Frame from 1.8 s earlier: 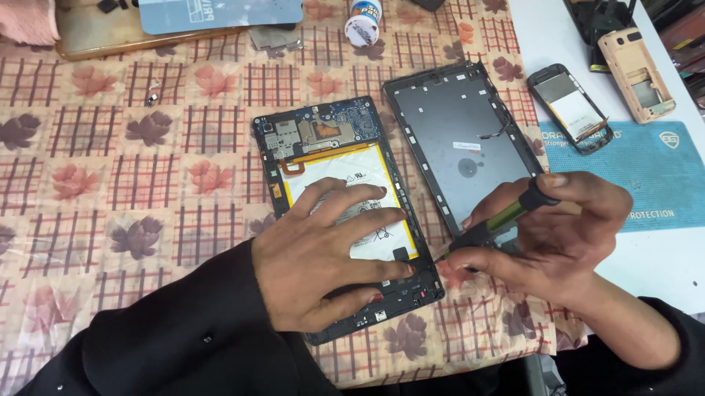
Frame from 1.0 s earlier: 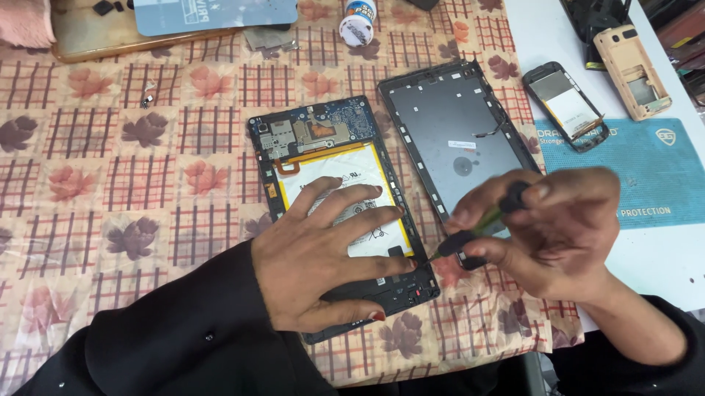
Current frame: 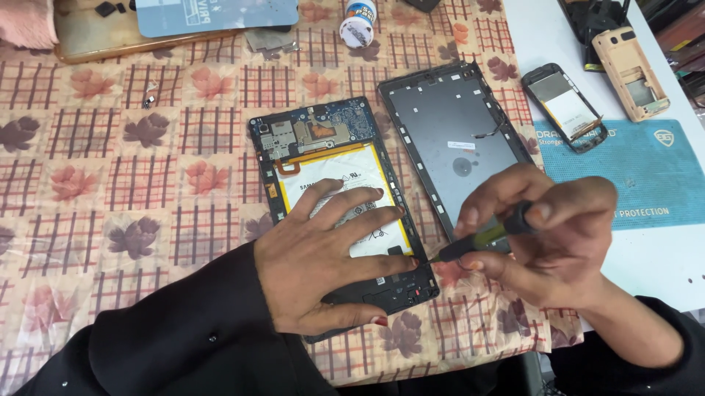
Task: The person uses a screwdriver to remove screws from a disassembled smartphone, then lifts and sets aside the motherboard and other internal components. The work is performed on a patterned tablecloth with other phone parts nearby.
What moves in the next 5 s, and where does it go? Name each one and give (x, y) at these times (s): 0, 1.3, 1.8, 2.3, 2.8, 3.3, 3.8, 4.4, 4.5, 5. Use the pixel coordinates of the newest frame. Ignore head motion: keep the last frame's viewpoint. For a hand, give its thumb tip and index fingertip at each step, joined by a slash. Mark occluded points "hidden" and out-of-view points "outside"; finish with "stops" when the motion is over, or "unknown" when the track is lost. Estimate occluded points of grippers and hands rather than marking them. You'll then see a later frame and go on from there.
black and green screwdriver: (488, 234) (493, 219) (493, 219) (524, 205) (508, 153) (529, 144) (564, 139) (475, 226) (472, 227) (474, 236)
opened Samsung tablet with white battery: (343, 216) (342, 214) (342, 215) (342, 215) (340, 215) (340, 214) (343, 215) (340, 206) (338, 203) (337, 200)
left hand: (376, 320)/(406, 266) (388, 315)/(409, 265) (387, 316)/(410, 266) (387, 316)/(409, 266) (386, 316)/(408, 264) (390, 310)/(408, 256) (369, 342)/(407, 246) (377, 326)/(396, 262) (380, 324)/(397, 259) (380, 322)/(399, 252)
right hand: (479, 255)/(534, 203) (496, 234)/(542, 183) (495, 235)/(540, 184) (522, 212)/(586, 161) (509, 165)/(567, 120) (475, 175)/(467, 168) (496, 167)/(493, 160) (453, 273)/(507, 153) (445, 273)/(511, 159) (443, 275)/(493, 195)

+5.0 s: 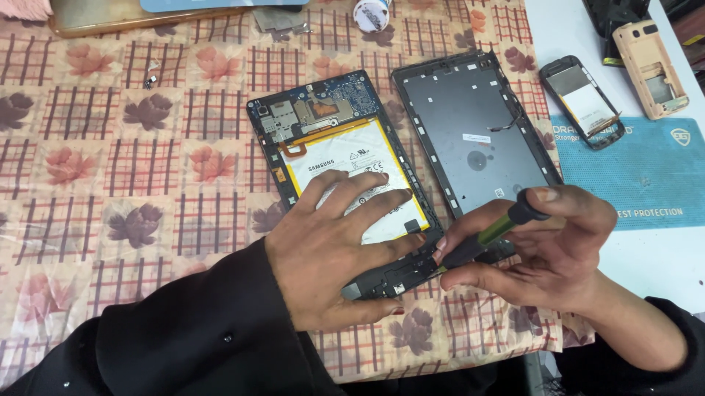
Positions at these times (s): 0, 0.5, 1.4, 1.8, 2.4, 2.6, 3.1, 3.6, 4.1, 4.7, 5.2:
black and green screwdriver: (492, 232) (492, 230) (507, 277) (501, 257) (504, 246) (501, 257) (509, 246) (515, 244) (580, 172) (474, 249) (450, 261)
left hand: (389, 316)/(410, 246) (392, 315)/(411, 246) (391, 315)/(408, 244) (394, 315)/(418, 250) (394, 314)/(419, 249) (394, 314)/(419, 249) (393, 313)/(419, 248) (394, 316)/(422, 260) (395, 315)/(423, 262) (395, 292)/(412, 234) (369, 242)/(387, 201)
right hand: (456, 270)/(518, 191) (457, 272)/(525, 185) (491, 289)/(551, 256) (492, 281)/(562, 222) (492, 272)/(562, 212) (486, 281)/(561, 214) (499, 271)/(576, 208) (512, 265)/(574, 202) (551, 177)/(564, 176) (456, 274)/(463, 217) (445, 270)/(442, 239)

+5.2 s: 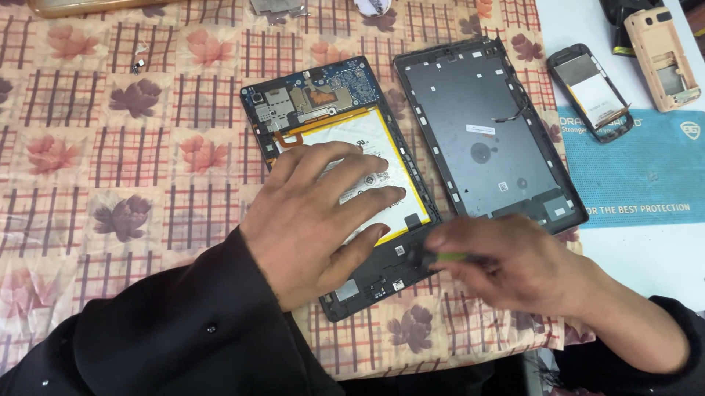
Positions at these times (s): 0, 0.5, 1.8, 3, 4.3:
black and green screwdriver: (454, 257) (560, 152) (464, 252) (461, 244) (502, 242)
left hand: (373, 236)/(392, 195) (386, 269)/(404, 221) (333, 340)/(408, 239) (332, 333)/(402, 268) (397, 276)/(397, 259)
right hand: (449, 266)/(447, 234) (548, 156)/(593, 115) (461, 276)/(496, 217) (458, 279)/(511, 213) (508, 251)/(572, 204)

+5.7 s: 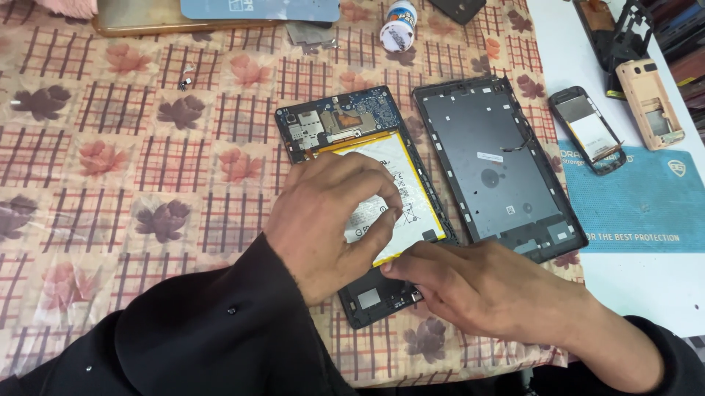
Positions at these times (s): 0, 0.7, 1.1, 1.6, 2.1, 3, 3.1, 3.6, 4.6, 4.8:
black and green screwdriver: hidden (538, 171) (515, 231) (476, 257) (481, 264) (426, 239) (427, 253) (437, 247) (448, 242) (475, 228)
left hand: (384, 228)/(389, 209) (384, 230)/(392, 214) (383, 234)/(390, 219) (384, 236)/(390, 220) (384, 237)/(390, 221) (381, 242)/(393, 217) (381, 242)/(394, 217) (379, 259)/(388, 248) (378, 267)/(386, 255) (380, 273)/(385, 263)
right hand: (420, 300)/(407, 264) (523, 176)/(557, 120) (530, 222)/(579, 176) (479, 256)/(530, 228) (481, 278)/(472, 258) (445, 252)/(479, 201) (442, 259)/(468, 213) (446, 278)/(487, 217) (451, 262)/(502, 203) (462, 248)/(525, 190)

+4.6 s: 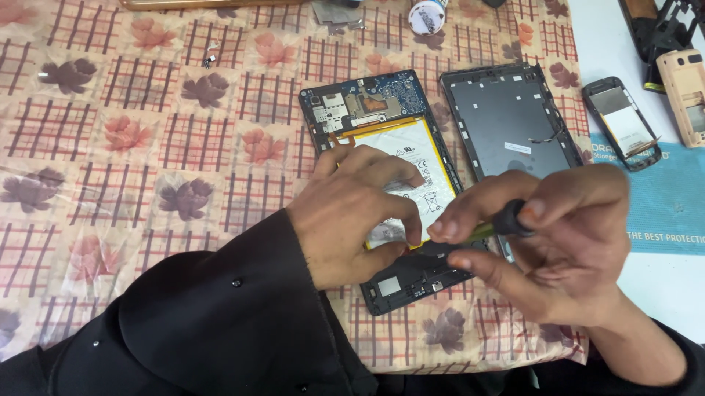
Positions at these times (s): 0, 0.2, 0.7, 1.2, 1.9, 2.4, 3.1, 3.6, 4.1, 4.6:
black and green screwdriver: (474, 233) (504, 221) (524, 216) (511, 261) (602, 306) (571, 329) (575, 189) (595, 155) (483, 229) (443, 295)
left hand: (396, 256)/(404, 244) (398, 262)/(403, 253) (405, 264)/(422, 233) (440, 239)/(448, 226) (419, 268)/(480, 259) (411, 302)/(477, 311) (429, 249)/(462, 185) (366, 332)/(451, 192) (362, 331)/(448, 211) (351, 304)/(422, 276)
right hand: (475, 254)/(536, 195) (487, 241)/(564, 182) (509, 237)/(587, 176) (463, 258)/(505, 205) (522, 292)/(500, 238) (505, 320)/(530, 304) (565, 173)/(588, 120) (565, 166)/(578, 122) (491, 249)/(550, 182) (504, 287)/(434, 288)

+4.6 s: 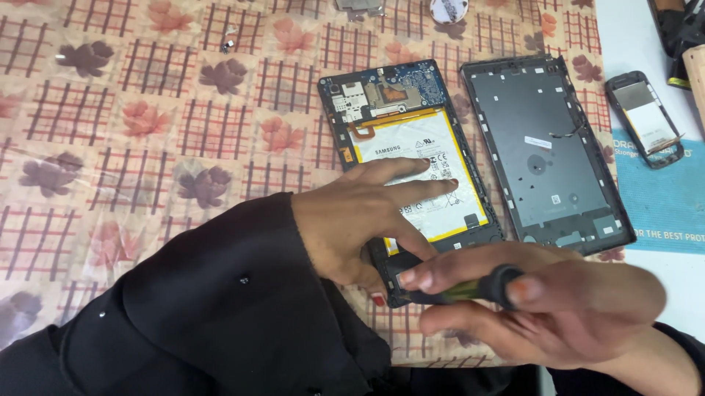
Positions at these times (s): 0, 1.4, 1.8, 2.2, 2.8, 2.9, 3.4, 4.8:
black and green screwdriver: (460, 291) (457, 290) (459, 310) (456, 329) (464, 325) (469, 320) (497, 302) (545, 308)
left hand: (363, 297)/(436, 271) (366, 297)/(413, 284) (360, 284)/(390, 287) (370, 291)/(390, 289) (374, 290)/(386, 289) (372, 290)/(383, 287) (380, 305)/(398, 279) (435, 269)/(438, 257)
right hand: (524, 286)/(451, 283) (475, 321)/(513, 283) (472, 347)/(508, 324) (476, 379)/(502, 349) (541, 359)/(518, 338) (551, 348)/(524, 330) (490, 349)/(514, 310) (493, 310)/(500, 310)

